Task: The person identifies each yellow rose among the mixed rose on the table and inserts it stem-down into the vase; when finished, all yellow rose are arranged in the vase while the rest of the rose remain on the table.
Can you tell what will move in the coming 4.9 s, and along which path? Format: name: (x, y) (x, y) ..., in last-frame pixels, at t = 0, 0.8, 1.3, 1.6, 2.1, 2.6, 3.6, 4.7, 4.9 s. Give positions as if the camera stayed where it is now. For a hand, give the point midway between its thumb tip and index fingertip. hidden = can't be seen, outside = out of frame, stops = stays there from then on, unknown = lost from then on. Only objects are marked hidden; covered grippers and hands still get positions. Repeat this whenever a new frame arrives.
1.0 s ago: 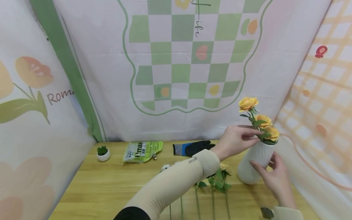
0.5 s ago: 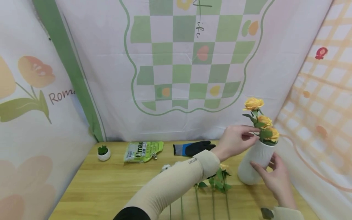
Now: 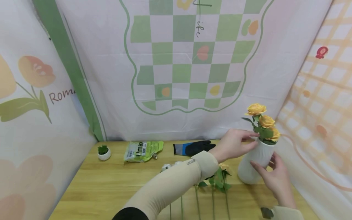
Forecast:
yellow rose: (212, 183) (212, 183) (212, 183) (212, 183) (212, 183) (212, 183) (209, 175) (213, 175) (214, 174)
left hand: (266, 140) (244, 163) (234, 181) (231, 187) (234, 195) (230, 194) (226, 202) (223, 200) (224, 199)

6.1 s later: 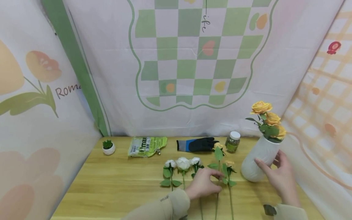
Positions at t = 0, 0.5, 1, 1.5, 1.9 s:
yellow rose: (219, 164) (226, 149) (235, 125) (246, 106) (254, 98)
left hand: (230, 183) (237, 166) (248, 143) (263, 126) (272, 118)

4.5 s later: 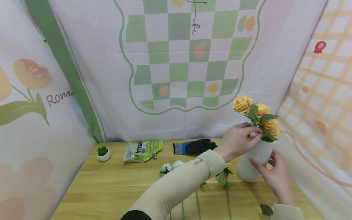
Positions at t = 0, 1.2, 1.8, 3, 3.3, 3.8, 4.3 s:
left hand: (269, 134) (252, 130) (246, 147) (238, 181) (240, 189) (240, 195) (242, 196)

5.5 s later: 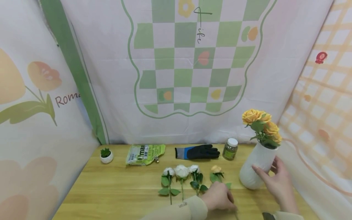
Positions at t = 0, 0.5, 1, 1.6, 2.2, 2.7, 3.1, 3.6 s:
yellow rose: (219, 180) (227, 178) (228, 176) (232, 163) (233, 150) (237, 125) (254, 111) (265, 99)
left hand: (243, 207) (240, 201) (239, 198) (240, 180) (241, 164) (248, 144) (263, 133) (274, 120)

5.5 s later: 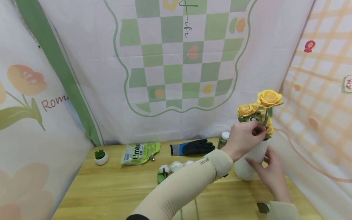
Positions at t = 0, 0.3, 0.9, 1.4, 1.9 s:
yellow rose: (268, 108) (270, 115) (274, 123) (273, 126) (272, 126)
left hand: (272, 130) (271, 129) (273, 134) (268, 138) (243, 149)

